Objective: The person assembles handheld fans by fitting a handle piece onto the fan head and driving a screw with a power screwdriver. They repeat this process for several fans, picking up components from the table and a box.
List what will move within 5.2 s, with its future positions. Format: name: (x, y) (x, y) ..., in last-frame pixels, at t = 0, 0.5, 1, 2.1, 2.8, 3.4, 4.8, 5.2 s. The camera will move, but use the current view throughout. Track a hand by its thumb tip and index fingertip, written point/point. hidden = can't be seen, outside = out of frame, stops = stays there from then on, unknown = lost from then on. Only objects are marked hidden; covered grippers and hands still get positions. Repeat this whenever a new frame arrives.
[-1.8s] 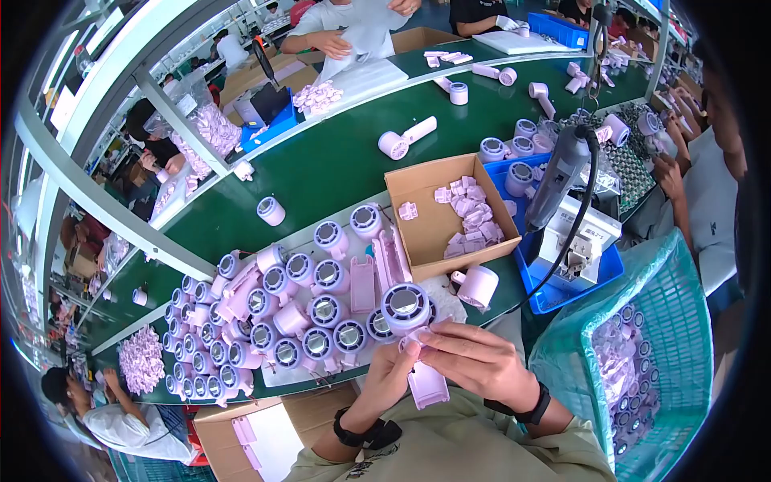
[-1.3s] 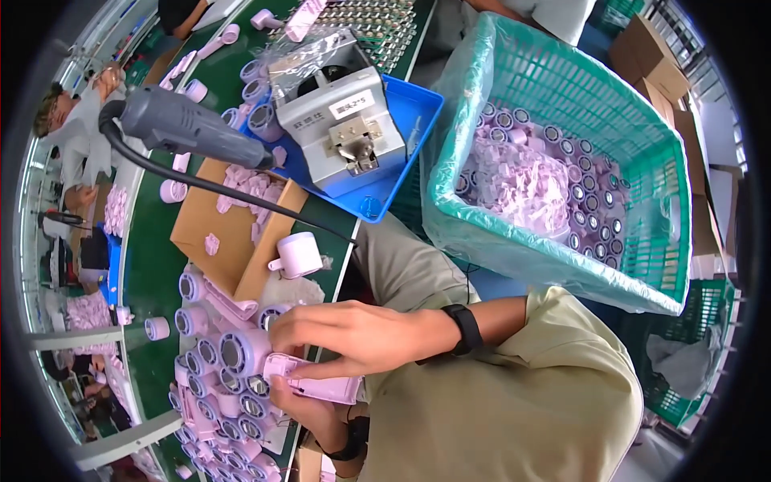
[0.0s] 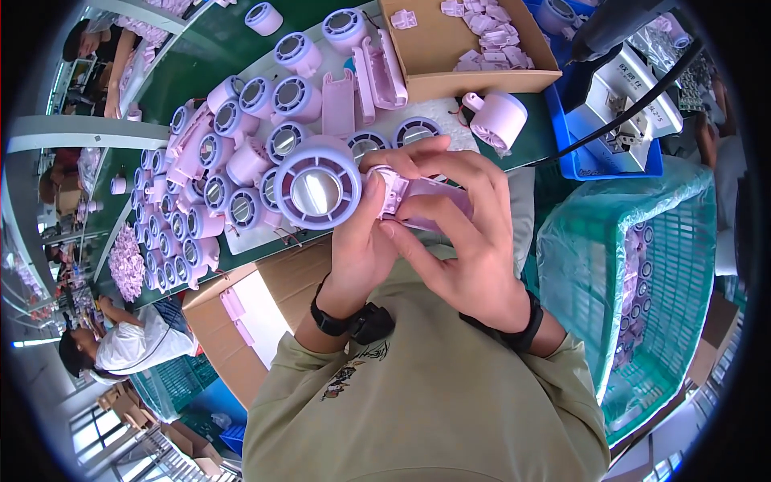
pink handheld fan with open handle: (361, 190) (368, 183) (362, 174) (382, 179) (356, 182) (465, 196) (487, 170) (476, 154)
dark gray power screwdriver: (617, 22) (617, 22) (617, 22) (617, 22) (640, 6) (727, 154) (622, 195) (628, 181)
left hand: (369, 174)/(416, 166) (377, 191)/(412, 163) (357, 176)/(405, 167) (405, 174)/(440, 164) (355, 167)/(390, 162) (473, 198)/(486, 219) (500, 158)/(518, 188) (495, 150)/(510, 177)
right hand: (408, 225)/(418, 205) (420, 227)/(424, 210) (426, 227)/(428, 212) (421, 198)/(392, 208) outside unknown

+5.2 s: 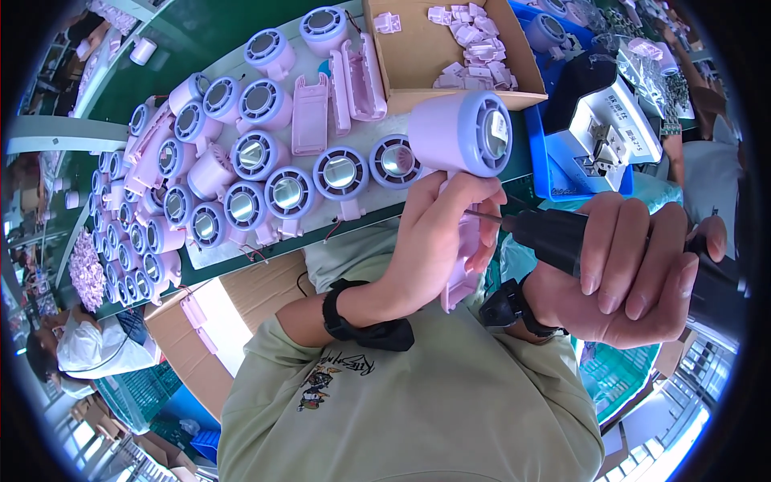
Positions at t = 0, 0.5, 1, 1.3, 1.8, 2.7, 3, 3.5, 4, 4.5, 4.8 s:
pink handheld fan with open handle: (463, 183) (350, 137) (268, 34) outside outside outside stops
dark gray power screwdriver: (626, 255) (700, 118) (685, 166) (699, 167) (698, 190) (677, 163) (671, 115) (640, 52) stops
pink fan head with lavender grille: outside outside outside outside outside outside outside (454, 164) (503, 155) (506, 152) (478, 163)
pink handle shell: (310, 116) (310, 116) (310, 116) (310, 116) (310, 116) (310, 116) (310, 116) (310, 116) (317, 123) (284, 99) (401, 251)
left hand: (485, 184)/(495, 208) (384, 122)/(416, 140) (228, 59)/(259, 69) outside/(216, 5) outside outside outside (407, 201)/(437, 133) (316, 116)/(294, 96) (316, 110)/(298, 77) (441, 257)/(448, 235)

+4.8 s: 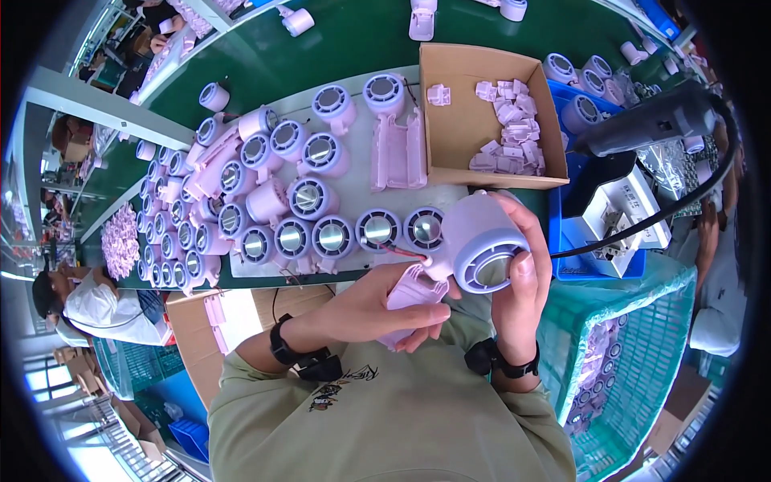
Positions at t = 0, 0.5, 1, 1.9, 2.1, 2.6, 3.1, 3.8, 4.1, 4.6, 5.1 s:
dark gray power screwdriver: (644, 124) (644, 124) (644, 124) (644, 124) (644, 124) (644, 124) (644, 124) (644, 124) (680, 175) (695, 295) (622, 365)
pink fan head with lavender grille: (482, 242) (396, 232) (311, 219) (368, 184) (399, 182) (406, 204) (349, 268) (248, 225) (392, 241) (473, 257) (495, 227)
pink handle shell: (412, 301) (367, 301) (323, 301) (387, 269) (406, 277) (405, 293) (415, 303) (336, 281) (405, 329) (438, 332) (469, 314)
small pink hinge cover: hidden hidden hidden (457, 129) (393, 233) (418, 254) (375, 257) (307, 260) (365, 281) (447, 306) (486, 280)
left hand: (442, 312)/(453, 295) (361, 307)/(424, 284) (274, 282)/(360, 241) (393, 257)/(422, 215) (405, 264)/(426, 225) (422, 279)/(445, 237) (395, 320)/(439, 266) (280, 242)/(311, 238) (402, 279)/(422, 286) (463, 294)/(475, 314) (499, 259)/(515, 280)
right hand: (515, 257)/(513, 195) (498, 220)/(499, 197) (443, 141)/(447, 122) (477, 152)/(482, 131) (429, 271)/(417, 251) (436, 289)/(426, 276) (404, 309)/(386, 294) (538, 168)/(623, 165) (625, 137)/(655, 130) (682, 233)/(701, 236) (665, 356)/(684, 346)

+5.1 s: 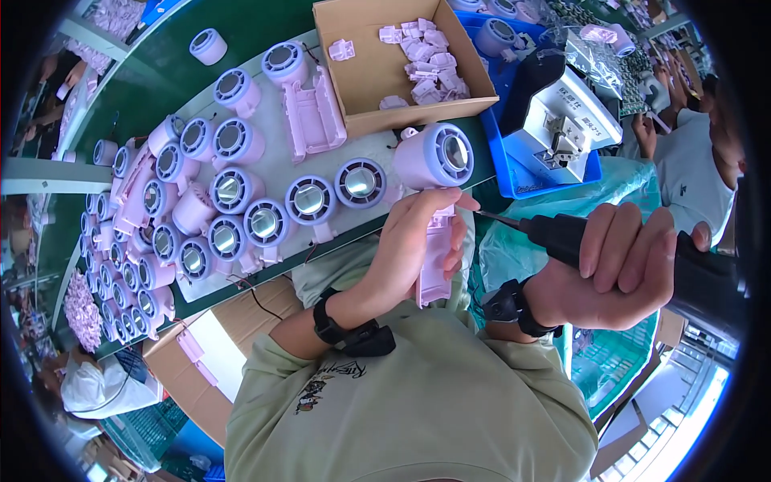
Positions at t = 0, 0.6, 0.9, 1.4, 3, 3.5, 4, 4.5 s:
dark gray power screwdriver: (632, 259) (603, 265) (598, 263) (647, 205) (563, 16) stops
pink fan head with lavender grille: (435, 157) (436, 161) (435, 161) (312, 20) (187, 19) stops
pink fan head with lavender grille: (208, 47) (208, 47) (208, 47) (208, 47) (493, 173) (480, 178) (392, 190) (285, 181)
pink handle shell: (436, 257) (438, 269) (436, 272) (280, 120) (202, 38) stops
pink handle shell: (304, 119) (304, 119) (304, 119) (304, 119) (304, 119) (292, 89) (356, 264) (278, 290)
left hand: (450, 192)/(474, 211) (454, 196)/(475, 219) (452, 199)/(476, 221) (327, 53)/(334, 81) (296, 117)/(286, 116) (289, 121)/(277, 115) (388, 286)/(411, 258) (205, 283)/(313, 205)
right hand: (672, 239)/(688, 223) (617, 241)/(656, 227) (631, 255)/(661, 235) (638, 185)/(643, 159) (476, 213)/(512, 135) (463, 223)/(506, 138) (380, 202)/(378, 131) (398, 94)/(402, 84)

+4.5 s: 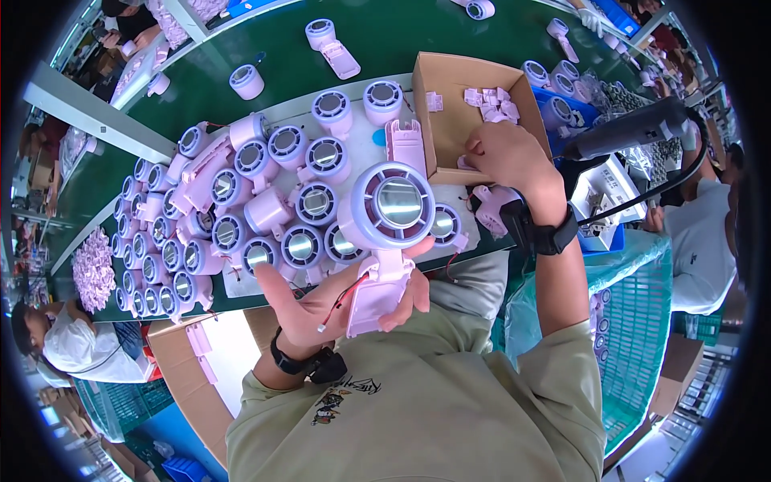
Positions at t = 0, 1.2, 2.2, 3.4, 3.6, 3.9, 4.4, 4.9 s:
dark gray power screwdriver: (629, 130) (629, 130) (629, 130) (679, 265) (677, 242) (653, 301) (626, 292) (627, 294)
pink fan head with lavender grille: (388, 206) (428, 191) (382, 205) (501, 220) (508, 223) (510, 215) stops
pink handle shell: (377, 298) (436, 284) (423, 275) (466, 307) (472, 307) (485, 299) (489, 304) (493, 307)
small pink hinge cover: (467, 160) (430, 248) hidden (477, 275) (483, 276) (495, 268) (501, 272) (503, 274)
left hand: (322, 277)/(421, 232) (434, 262)/(450, 228) (416, 235)/(439, 235) (486, 256)/(500, 276) (493, 258)/(505, 279) (507, 248)/(517, 270) (514, 247)/(524, 273) (513, 248)/(524, 270)
right hand: (473, 151)/(477, 143) (444, 263)/(450, 243) (425, 248)/(400, 263) (668, 223)/(686, 218) (652, 209)/(668, 202) (667, 279)/(675, 263) (636, 285)/(661, 265) (641, 304)/(662, 287)

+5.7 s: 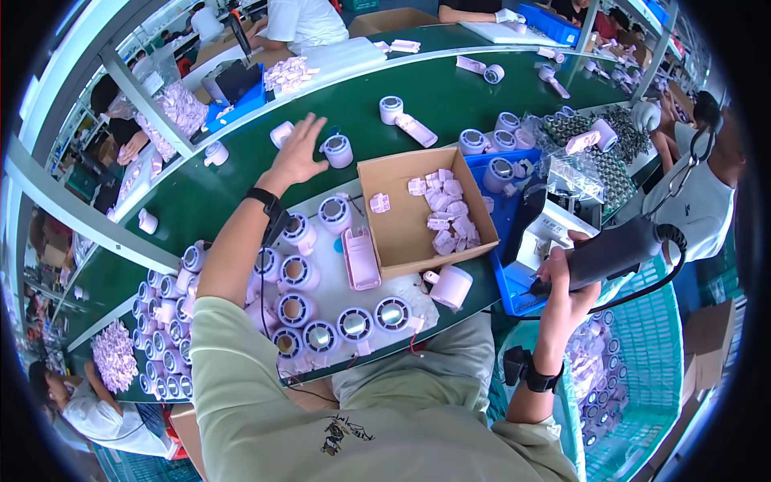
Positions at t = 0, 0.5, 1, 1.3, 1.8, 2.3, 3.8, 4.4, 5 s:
dark gray power screwdriver: (600, 255) (518, 181) (518, 181) (518, 181) (518, 181) (518, 181) (518, 181) (518, 181) (555, 177)
pink fan head with lavender grille: (337, 151) (370, 140) (462, 292) (464, 295) (469, 299) (392, 325) (365, 287) (361, 322) (289, 291)
pink handle shell: (360, 258) (360, 258) (360, 258) (360, 259) (327, 292) (369, 377) (391, 348) (398, 365) (350, 355)
small pink hinge cover: hidden hidden hidden hidden hidden hidden (378, 326) (355, 328) (330, 329)
left hand: (323, 153)/(306, 119) (383, 164)/(363, 117) (380, 298)/(381, 276) (356, 258)/(336, 254) (339, 269)/(348, 261) (392, 357)/(408, 360) (390, 338)/(391, 307) (384, 346)/(400, 309) (300, 312)/(338, 310)
right hand: (554, 251)/(569, 234) (513, 294)/(570, 270) (456, 319)/(484, 260) unknown

